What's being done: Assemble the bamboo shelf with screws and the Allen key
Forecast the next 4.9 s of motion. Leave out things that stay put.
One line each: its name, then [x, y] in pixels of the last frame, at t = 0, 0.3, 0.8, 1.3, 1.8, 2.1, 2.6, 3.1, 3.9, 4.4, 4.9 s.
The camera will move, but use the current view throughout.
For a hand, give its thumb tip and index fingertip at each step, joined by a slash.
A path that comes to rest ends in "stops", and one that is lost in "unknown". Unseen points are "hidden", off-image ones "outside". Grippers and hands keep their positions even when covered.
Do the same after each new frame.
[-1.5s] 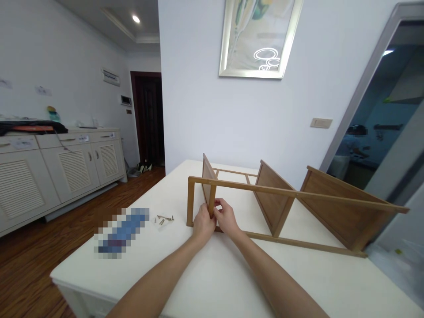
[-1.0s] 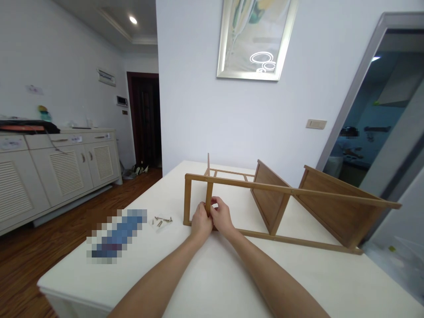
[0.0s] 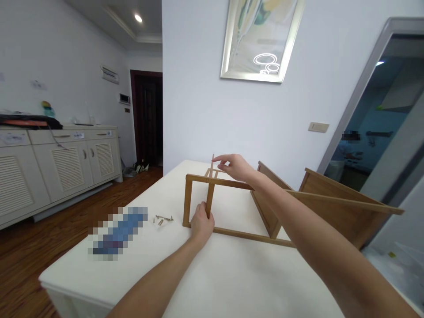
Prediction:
left hand: [207, 213]/[208, 206] [208, 212]/[207, 207] [209, 213]/[207, 210] [207, 215]/[206, 209] [206, 215]/[206, 208] [206, 215]/[206, 206] [213, 214]/[205, 206] [215, 214]/[205, 203] [177, 187]/[181, 191] [212, 210]/[206, 201] [208, 212]/[206, 207]
right hand: [221, 165]/[214, 162] [213, 175]/[208, 172] stops

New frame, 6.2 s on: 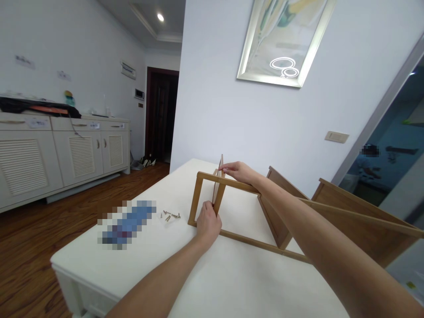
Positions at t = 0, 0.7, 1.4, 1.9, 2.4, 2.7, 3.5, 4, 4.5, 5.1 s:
left hand: [213, 214]/[214, 208] [214, 213]/[214, 209] [212, 201]/[209, 197] [176, 209]/[181, 209] [178, 214]/[182, 215] [180, 209]/[181, 212] [182, 213]/[179, 218] [181, 201]/[180, 204] [218, 168]/[221, 173] [223, 172]/[224, 177]
right hand: [223, 170]/[220, 171] [225, 171]/[219, 169] [224, 171]/[219, 169] [224, 171]/[219, 168] [223, 171]/[218, 168] [223, 171]/[218, 169] [224, 173]/[218, 168] [224, 173]/[219, 169] [224, 173]/[218, 169] [243, 156]/[238, 149]

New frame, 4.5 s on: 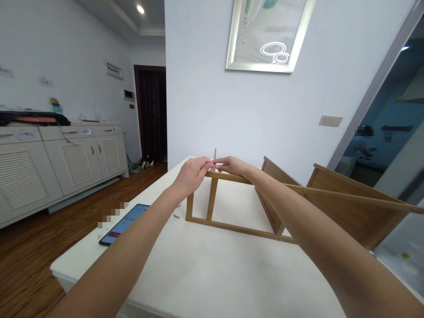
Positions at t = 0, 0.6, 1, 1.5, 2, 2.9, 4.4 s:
left hand: [208, 163]/[211, 167] [214, 166]/[215, 172] [213, 167]/[216, 171] [213, 166]/[215, 171] [213, 166]/[216, 172] [195, 181]/[200, 181] [205, 191]/[209, 189]
right hand: [216, 167]/[211, 164] [232, 148]/[227, 142] [214, 258]/[198, 242] [217, 261]/[199, 244] [227, 161]/[218, 156] [212, 167]/[209, 167] [212, 170]/[210, 168]

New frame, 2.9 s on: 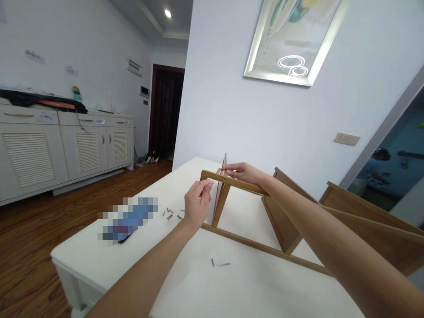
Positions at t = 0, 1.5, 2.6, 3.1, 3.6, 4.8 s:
small metal screw: hidden [219, 192] [227, 184] [225, 183] [223, 180] [225, 179]
left hand: [209, 184]/[213, 185] [215, 196]/[219, 195] [228, 183]/[226, 184] [226, 184]/[225, 181] [222, 181]/[224, 181] [223, 179]/[224, 181]

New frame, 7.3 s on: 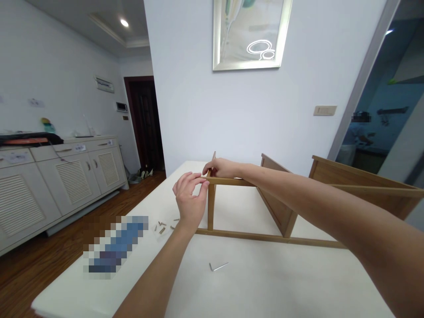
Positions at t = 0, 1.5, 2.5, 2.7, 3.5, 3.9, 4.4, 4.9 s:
left hand: [205, 181]/[206, 182] [205, 182]/[208, 181] [200, 194]/[200, 189] [203, 186]/[201, 185] [207, 182]/[208, 180] [208, 181]/[207, 183] [208, 183]/[206, 182] [206, 182]/[206, 179]

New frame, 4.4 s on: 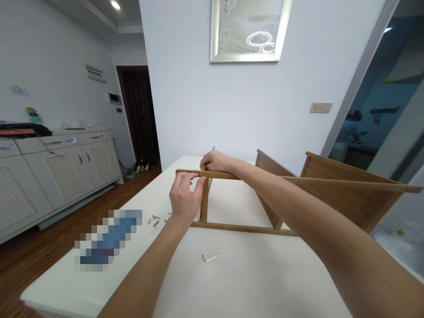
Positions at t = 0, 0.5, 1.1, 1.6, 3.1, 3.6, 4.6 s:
left hand: [201, 177]/[199, 175] [199, 176]/[200, 172] [199, 176]/[201, 171] [197, 175]/[201, 172] [201, 177]/[200, 176] [195, 178]/[196, 175] [163, 206]/[170, 206]
right hand: [210, 168]/[202, 172] [211, 167]/[202, 172] [204, 164]/[204, 170] [203, 164]/[205, 170] [203, 164]/[205, 171] [202, 164]/[205, 171] [221, 229]/[210, 225]

